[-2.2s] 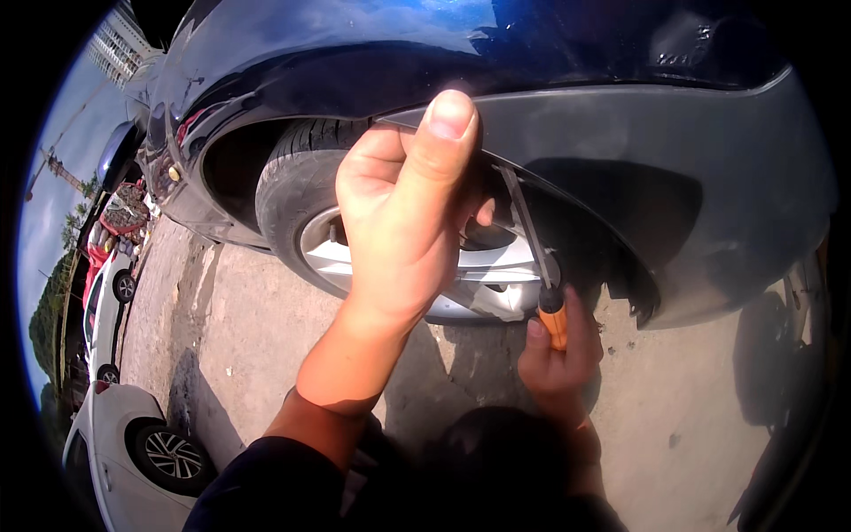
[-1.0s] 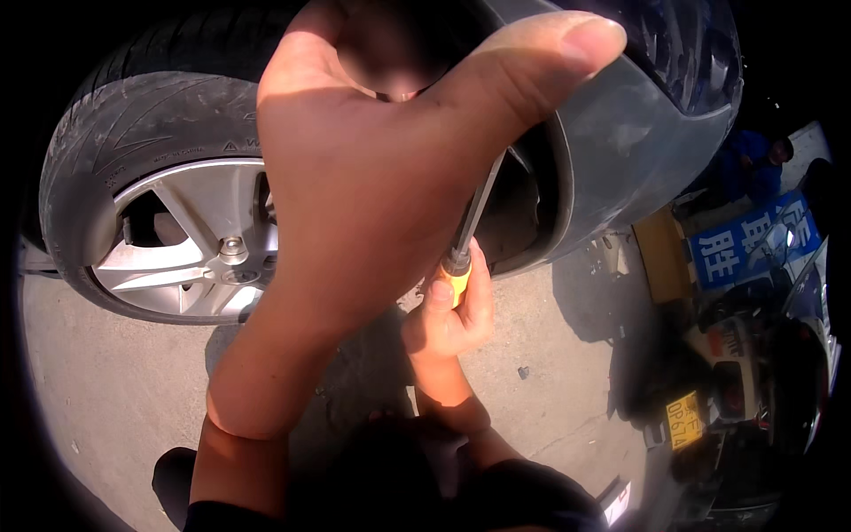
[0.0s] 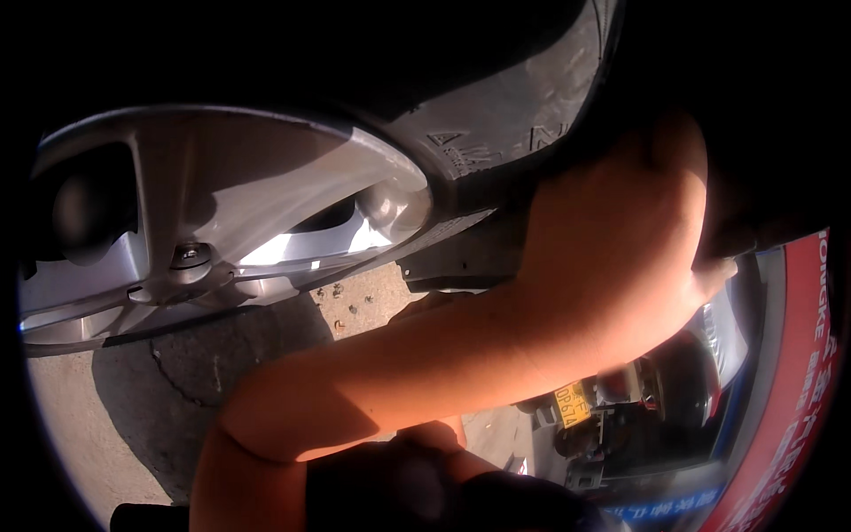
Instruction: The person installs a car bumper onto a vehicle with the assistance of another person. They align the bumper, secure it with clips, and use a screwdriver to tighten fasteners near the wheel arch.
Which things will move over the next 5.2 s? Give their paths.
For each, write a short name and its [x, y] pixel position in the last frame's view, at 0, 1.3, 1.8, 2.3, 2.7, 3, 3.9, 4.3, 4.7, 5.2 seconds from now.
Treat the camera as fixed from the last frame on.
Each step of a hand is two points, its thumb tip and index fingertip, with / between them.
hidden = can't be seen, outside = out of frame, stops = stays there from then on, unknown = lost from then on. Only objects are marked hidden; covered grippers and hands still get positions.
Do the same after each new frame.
orange-handled screwdriver: hidden [447, 271] [432, 288] [446, 295] [442, 280] [448, 280] [426, 267] [451, 268] [460, 276] [457, 285]
left hand: [696, 252]/[670, 154] [707, 224]/[661, 124] [708, 217]/[663, 116] [719, 232]/[670, 141] [713, 220]/[673, 151] [715, 228]/[680, 152] [729, 226]/[677, 208] [716, 228]/[681, 163] [720, 206]/[678, 194] [722, 210]/[688, 187]
right hand: [409, 299]/[369, 272] [431, 317]/[445, 275] [433, 352]/[416, 292] [455, 352]/[415, 288] [431, 345]/[426, 279] [446, 350]/[417, 286] [417, 336]/[421, 265] [417, 316]/[467, 269] [463, 338]/[441, 288] [461, 325]/[448, 291]

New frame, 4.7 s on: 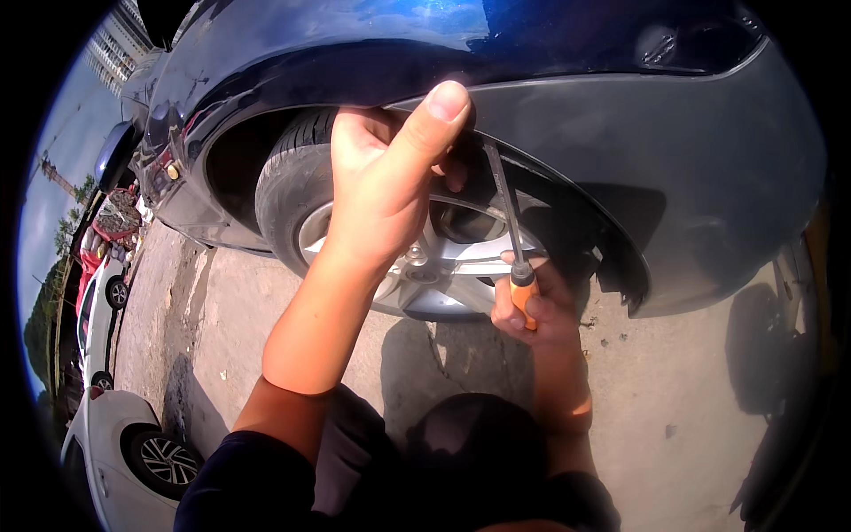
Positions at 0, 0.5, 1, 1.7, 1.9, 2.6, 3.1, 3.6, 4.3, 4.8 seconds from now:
orange-handled screwdriver: [517, 253] [504, 256] [512, 254] [528, 261] [533, 255] [537, 250] [546, 258] [573, 285] [557, 298] [621, 330]
left hand: [445, 83]/[438, 123] [447, 82]/[436, 113] [462, 94]/[450, 87] [460, 111]/[453, 106] [477, 120]/[444, 84] [364, 178]/[371, 174] [415, 156]/[441, 129] [359, 169]/[430, 118] [413, 206]/[448, 146] [568, 333]/[571, 318]
right hand: [529, 308]/[501, 261] [528, 296]/[490, 258] [518, 300]/[508, 254] [538, 306]/[509, 254] [527, 302]/[528, 253] [513, 288]/[539, 257] [551, 308]/[515, 279] [568, 328]/[548, 305] [554, 334]/[543, 319] [602, 363]/[603, 354]

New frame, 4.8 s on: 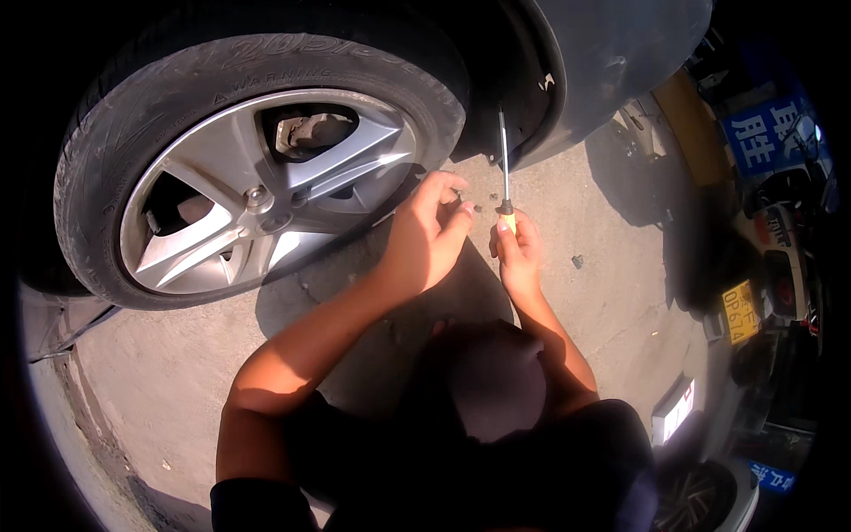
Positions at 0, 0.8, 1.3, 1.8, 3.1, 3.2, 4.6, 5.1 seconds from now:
orange-handled screwdriver: [505, 189] [477, 253] stops
small metal fastener clip: [460, 197] hidden hidden [498, 199] [487, 175] [474, 160] hidden hidden
black plastic fender liner: [505, 90] [505, 90] [505, 90] [505, 90] [505, 90] [505, 90] [521, 138] [524, 131]
left hand: [466, 207]/[463, 191] [421, 259]/[416, 251] [422, 242]/[421, 243] [495, 199]/[501, 206] [483, 186]/[483, 170] [474, 169]/[477, 157] [496, 155]/[479, 159] [490, 162]/[481, 156]
right hand: [501, 226]/[496, 218] [501, 203]/[499, 188] [495, 201]/[494, 193] [505, 208]/[508, 200] [461, 165]/[464, 157] [457, 162]/[466, 153] [480, 148]/[467, 142] [478, 171]/[467, 153]

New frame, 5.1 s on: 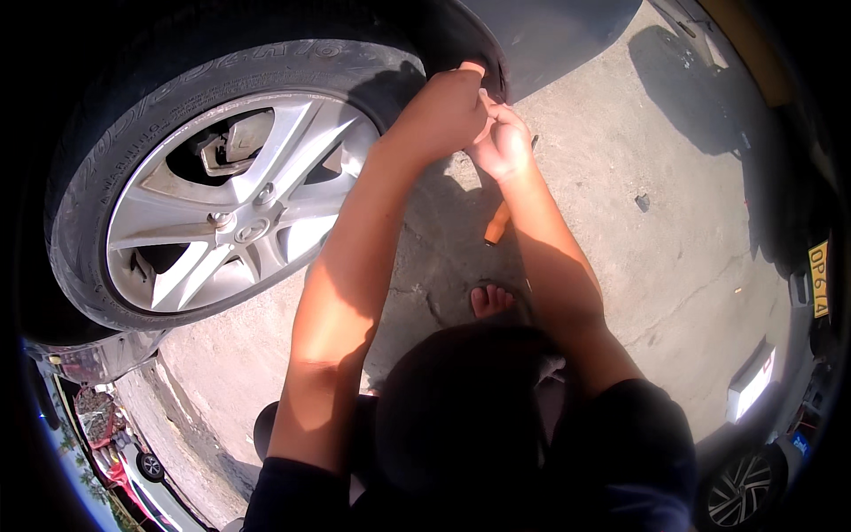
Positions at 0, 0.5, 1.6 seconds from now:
black plastic fender liner: [455, 40] outside [492, 15]
right hand: [489, 107]/[469, 89] [523, 120]/[543, 113] [510, 116]/[537, 101]

